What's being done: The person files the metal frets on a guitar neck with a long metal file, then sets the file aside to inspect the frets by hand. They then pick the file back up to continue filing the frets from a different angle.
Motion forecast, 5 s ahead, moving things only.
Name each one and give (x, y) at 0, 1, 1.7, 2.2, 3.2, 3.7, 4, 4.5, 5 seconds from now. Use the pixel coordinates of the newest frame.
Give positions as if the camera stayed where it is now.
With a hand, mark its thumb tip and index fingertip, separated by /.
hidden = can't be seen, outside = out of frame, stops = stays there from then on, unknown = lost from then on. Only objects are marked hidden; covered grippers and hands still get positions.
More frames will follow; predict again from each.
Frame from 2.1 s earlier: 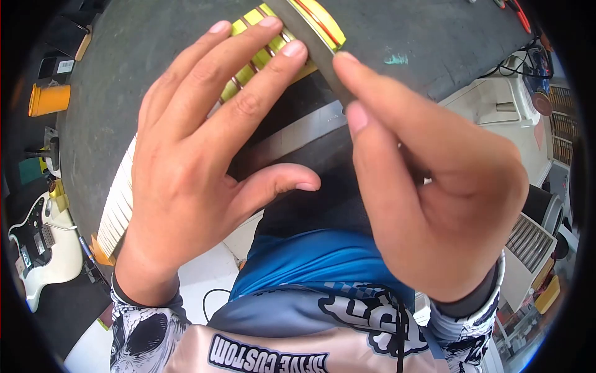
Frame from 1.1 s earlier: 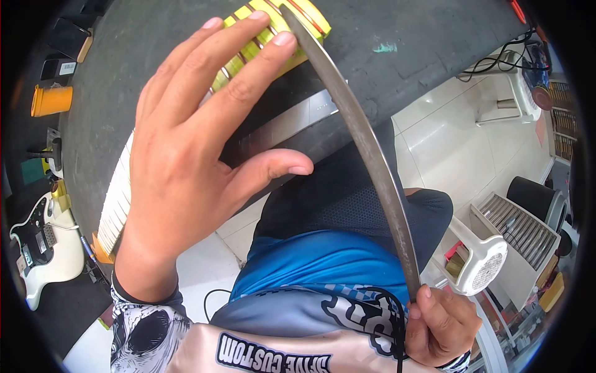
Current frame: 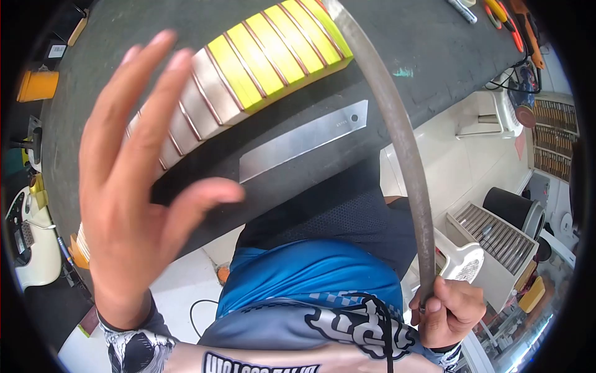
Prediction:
long metal file: (402, 135) (380, 168) (353, 79) (362, 149) (368, 171) (354, 123) (350, 54) (381, 156) (358, 163)
guitar neck with yellow tape: (207, 96) (228, 97) (242, 87) (243, 89) (244, 87) (244, 87) (239, 87) (242, 85) (244, 86)
left hand: (229, 195)/(185, 62) (300, 182)/(322, 66) (307, 190)/(312, 58) (308, 190)/(315, 57) unknown
right hand: (432, 303)/(437, 275) (411, 305)/(418, 287) (406, 174)/(392, 113) (419, 300)/(424, 276) (413, 304)/(420, 286) (408, 266)/(416, 228) (401, 126)/(385, 68) (427, 310)/(434, 289) (409, 307)/(415, 287)

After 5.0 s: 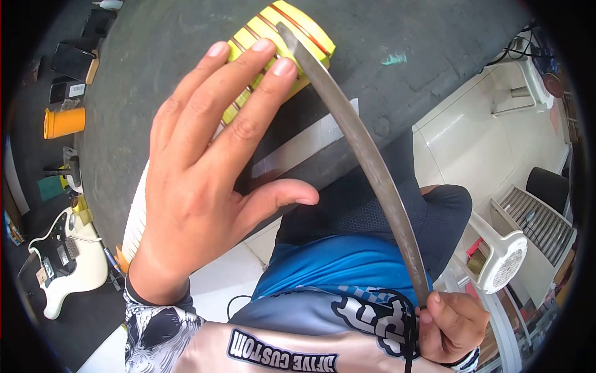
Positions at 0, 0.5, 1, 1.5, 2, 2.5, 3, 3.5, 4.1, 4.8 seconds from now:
long metal file: (371, 160) (315, 75) (384, 160) (339, 107) (406, 108) (378, 168) (324, 74) (388, 169) (346, 118) (400, 152)
left hand: (307, 199)/(282, 68) (307, 203)/(279, 68) (307, 200)/(284, 70) (311, 204)/(283, 68) (309, 206)/(290, 79) (311, 199)/(290, 74) (312, 201)/(288, 74) (310, 199)/(290, 73) (311, 204)/(282, 69) (309, 198)/(276, 63)
right hand: (427, 310)/(429, 292) (391, 158)/(353, 85) (439, 314)/(444, 295) (418, 258)/(411, 216) (453, 286)/(460, 253) (432, 310)/(434, 293) (400, 187)/(373, 123) (440, 314)/(444, 295) (428, 281)/(426, 241) (458, 317)/(466, 290)

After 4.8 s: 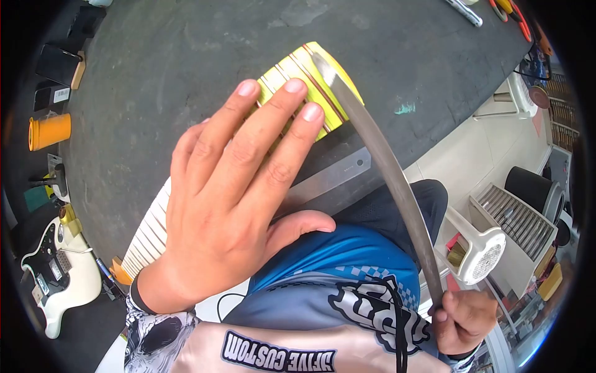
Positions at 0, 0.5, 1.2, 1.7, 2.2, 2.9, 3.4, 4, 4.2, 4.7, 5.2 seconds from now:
long metal file: (393, 177) (390, 196) (334, 113) (355, 146) (371, 170) (363, 157) (330, 89) (383, 191) (369, 164) (368, 163) (346, 126)
right hand: (439, 311)/(445, 291) (440, 319)/(444, 305) (420, 271)/(414, 228) (431, 296)/(427, 269) (435, 311)/(433, 291) (432, 297)/(431, 275) (409, 243)/(407, 189) (433, 322)/(433, 305) (427, 308)/(426, 286) (427, 301)/(424, 281) (427, 285)/(421, 249)

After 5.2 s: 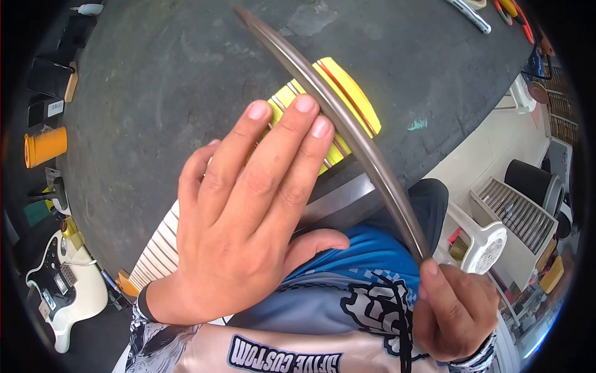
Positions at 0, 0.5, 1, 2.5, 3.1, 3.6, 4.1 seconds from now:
long metal file: (356, 140) (353, 140) (361, 157) (448, 147) (467, 198) (456, 193) (454, 186)
guitar neck with yellow tape: (249, 166) (250, 166) (250, 167) (248, 170) (254, 200) (239, 191) (230, 182)
right hand: (434, 292)/(430, 264) (428, 295)/(426, 264) (427, 306)/(426, 284) (450, 294)/(464, 274) (444, 246)/(454, 235) (439, 231)/(446, 220) (440, 225)/(445, 214)

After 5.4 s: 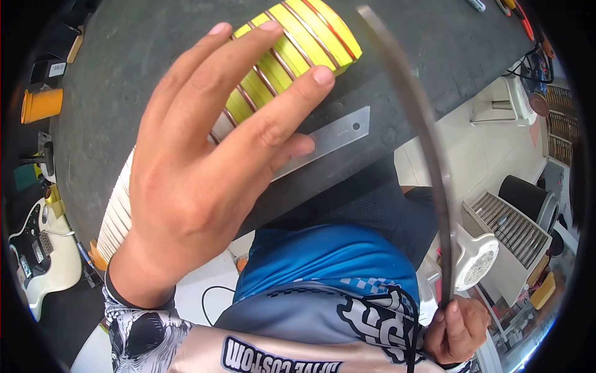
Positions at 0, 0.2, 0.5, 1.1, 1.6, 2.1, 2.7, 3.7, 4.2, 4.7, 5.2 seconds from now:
long metal file: (430, 147) (402, 165) (398, 173) (374, 111) (381, 138) (396, 104) (390, 167) (409, 129) (364, 165) (370, 152) (419, 127)
guitar neck with yellow tape: (220, 123) (220, 122) (222, 122) (221, 122) (223, 116) (222, 116) (221, 114) (223, 116) (219, 110) stops
left hand: (275, 134)/(306, 76) (267, 127)/(299, 71) (285, 141)/(315, 74) (281, 134)/(306, 68) (294, 146)/(317, 75) (297, 150)/(323, 75) (290, 144)/(321, 77) (296, 149)/(321, 74) (286, 137)/(317, 75) (299, 146)/(318, 74) (301, 152)/(317, 73)
right hand: (449, 310)/(454, 297) (443, 306)/(442, 295) (440, 305)/(440, 296) (429, 256)/(426, 216) (429, 284)/(427, 264) (443, 247)/(446, 206) (431, 300)/(433, 286) (428, 278)/(438, 263) (412, 296)/(418, 283) (419, 305)/(429, 279) (430, 286)/(438, 264)

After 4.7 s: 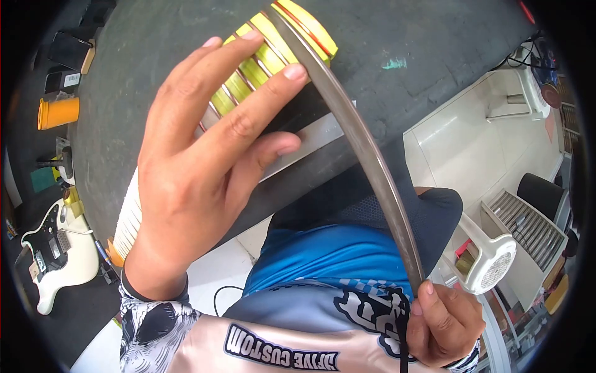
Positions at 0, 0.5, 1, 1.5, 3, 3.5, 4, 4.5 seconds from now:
long metal file: (365, 147) (416, 120) (368, 173) (346, 113) (385, 120) (373, 167) (358, 135) (419, 115)
right hand: (418, 306)/(425, 279) (432, 287)/(437, 263) (418, 302)/(419, 287) (410, 271)/(408, 230) (431, 269)/(432, 238) (418, 302)/(420, 287) (419, 283)/(419, 253) (442, 283)/(447, 256)

